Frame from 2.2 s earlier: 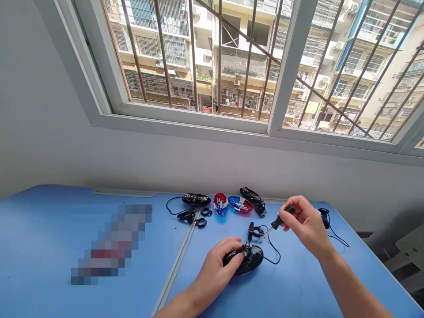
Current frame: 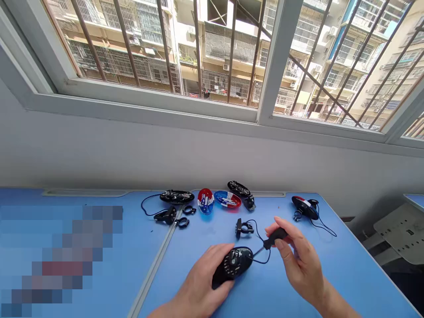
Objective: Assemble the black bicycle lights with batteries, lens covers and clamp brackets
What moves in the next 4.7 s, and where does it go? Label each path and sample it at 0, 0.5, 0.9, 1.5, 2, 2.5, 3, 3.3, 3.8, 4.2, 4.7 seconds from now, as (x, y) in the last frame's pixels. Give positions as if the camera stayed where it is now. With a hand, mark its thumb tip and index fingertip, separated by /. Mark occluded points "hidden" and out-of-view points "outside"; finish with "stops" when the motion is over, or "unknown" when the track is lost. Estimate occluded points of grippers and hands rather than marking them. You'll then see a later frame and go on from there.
black bicycle light with red and blue lens: (233, 265) (234, 265) (234, 265) (236, 265) (235, 266) (234, 264) (234, 281) (231, 288) (234, 293) (230, 277) (232, 282)
black-handled screwdriver: (270, 241) (269, 242) (265, 245) (261, 245) (262, 246) (268, 243) (261, 248) (260, 246) (266, 244) (266, 253) (264, 263)
left hand: (223, 281)/(238, 248) (223, 281)/(238, 246) (222, 281)/(239, 246) (222, 281)/(239, 245) (223, 281)/(241, 245) (226, 280)/(238, 248) outside/(243, 256) (221, 314)/(233, 277) outside/(235, 274) (228, 297)/(232, 255) (226, 300)/(235, 276)
right hand: (280, 243)/(276, 222) (277, 244)/(273, 224) (272, 248)/(268, 230) (270, 248)/(260, 230) (269, 248)/(260, 235) (278, 246)/(275, 232) (269, 249)/(265, 237) (268, 247)/(265, 234) (274, 245)/(273, 232) (273, 255)/(272, 240) (272, 266)/(268, 249)

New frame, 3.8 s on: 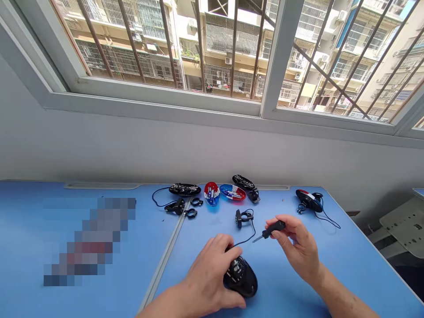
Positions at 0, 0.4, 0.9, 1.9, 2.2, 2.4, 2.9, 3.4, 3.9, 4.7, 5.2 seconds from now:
black bicycle light with red and blue lens: (240, 276) (236, 262) (238, 266) (238, 267) (238, 267) (238, 266) (239, 267) (238, 266) (238, 266) (232, 251) (232, 249)
black-handled screwdriver: (270, 231) (269, 239) (268, 248) (263, 251) (263, 253) (264, 254) (265, 255) (265, 257) (277, 233) (257, 239) (251, 254)
left hand: (240, 305)/(241, 259) (234, 279)/(237, 243) (232, 282)/(241, 261) (234, 281)/(238, 263) (233, 282)/(237, 264) (233, 282)/(237, 264) (233, 280)/(237, 267) (233, 282)/(238, 266) (236, 285)/(239, 265) (230, 267)/(235, 249) (231, 263)/(235, 246)
right hand: (277, 232)/(276, 220) (276, 241)/(276, 227) (275, 250)/(271, 235) (276, 253)/(266, 241) (273, 256)/(266, 244) (273, 257)/(267, 246) (271, 260)/(266, 248) (272, 259)/(269, 246) (285, 234)/(288, 230) (263, 262)/(260, 268) (258, 258)/(249, 260)

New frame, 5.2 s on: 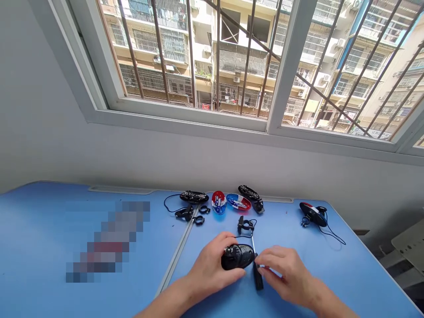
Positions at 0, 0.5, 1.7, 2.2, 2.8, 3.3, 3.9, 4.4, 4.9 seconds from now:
black bicycle light with red and blue lens: (238, 257) (235, 263) (240, 264) (237, 249) (236, 247) (238, 251) (245, 265) (237, 278) (237, 278)
wired black switch with clamp bracket: (245, 225) (245, 225) (259, 238) (262, 238) (262, 242) (264, 235) (263, 234) (260, 232) (256, 230)
left hand: (236, 271)/(240, 254) (238, 272)/(241, 256) (232, 273)/(240, 253) (235, 256)/(236, 240) (235, 253)/(236, 238) (235, 258)/(239, 242) (234, 258)/(243, 241) (248, 212)/(248, 215) (250, 242)/(261, 217)
right hand: (263, 268)/(254, 269) (254, 246)/(248, 218) (265, 245)/(258, 237) (268, 238)/(263, 239) (266, 240)/(265, 243) (268, 234)/(264, 234) (266, 235)/(262, 233) (267, 235)/(261, 229) (263, 235)/(258, 229)

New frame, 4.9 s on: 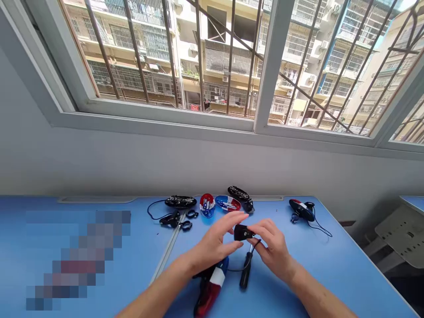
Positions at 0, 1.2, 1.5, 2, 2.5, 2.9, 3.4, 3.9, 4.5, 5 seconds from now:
wired black switch with clamp bracket: (243, 232) (241, 238) (245, 242) (243, 248) (246, 252) (245, 253) (247, 253) (244, 252) stops
left hand: (238, 244)/(249, 218) (250, 241)/(249, 237) (250, 232)/(249, 242) (251, 241)/(244, 250) (251, 253)/(243, 258) (248, 256)/(242, 257) (245, 263)/(243, 259) (248, 249)/(241, 256) (245, 254)/(239, 255) (243, 257)/(239, 255)
right hand: (252, 237)/(246, 231) (252, 238)/(245, 236) (254, 236)/(250, 237) (252, 239)/(248, 242) (249, 240)/(259, 258) (248, 248)/(252, 253) (248, 244)/(258, 260) (248, 248)/(251, 252) (248, 246)/(250, 250) (249, 243)/(251, 249)

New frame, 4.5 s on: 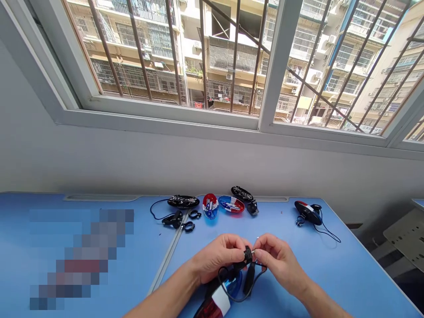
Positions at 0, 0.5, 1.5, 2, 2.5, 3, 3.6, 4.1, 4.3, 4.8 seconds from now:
left hand: (250, 260)/(244, 260) (247, 263)/(243, 261) (244, 265)/(241, 264) (247, 258)/(242, 260) (247, 260)/(241, 259) (248, 266)/(242, 266) (245, 274)/(246, 269) (250, 274)/(252, 272) (252, 271)/(253, 272) (256, 276)/(256, 274)
right hand: (253, 251)/(255, 255) (255, 248)/(255, 254) (258, 255)/(256, 262) (255, 251)/(255, 258) (256, 251)/(256, 258) (258, 254)/(258, 262) (265, 258)/(262, 264) (266, 256)/(264, 263) (265, 257)/(264, 265) (264, 255)/(266, 267)

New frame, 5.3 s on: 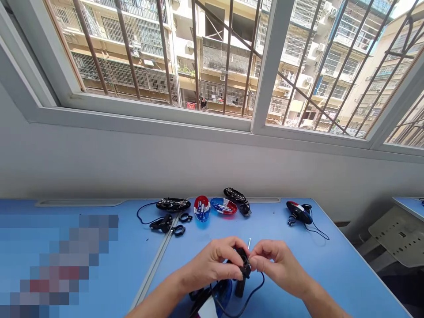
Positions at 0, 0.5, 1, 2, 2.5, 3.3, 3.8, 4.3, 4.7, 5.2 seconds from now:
wired black switch with clamp bracket: (242, 262) (240, 260) (238, 264) (237, 263) (238, 262) (239, 248) (238, 251) (239, 254) (239, 252) (238, 258)
left hand: (244, 280)/(248, 279) (245, 263)/(243, 269) (240, 270)/(239, 273) (243, 263)/(238, 268) (243, 265)/(238, 270) (239, 243)/(238, 248) (241, 243)/(239, 248) (241, 245)/(237, 250) (241, 237)/(239, 242) (244, 258)/(238, 266)
right hand: (248, 261)/(250, 270) (248, 252)/(244, 266) (249, 258)/(245, 270) (248, 257)/(245, 264) (248, 257)/(248, 273) (251, 247)/(249, 258) (250, 248)/(248, 258) (247, 245)/(248, 258) (250, 244)/(250, 257) (248, 251)/(246, 260)

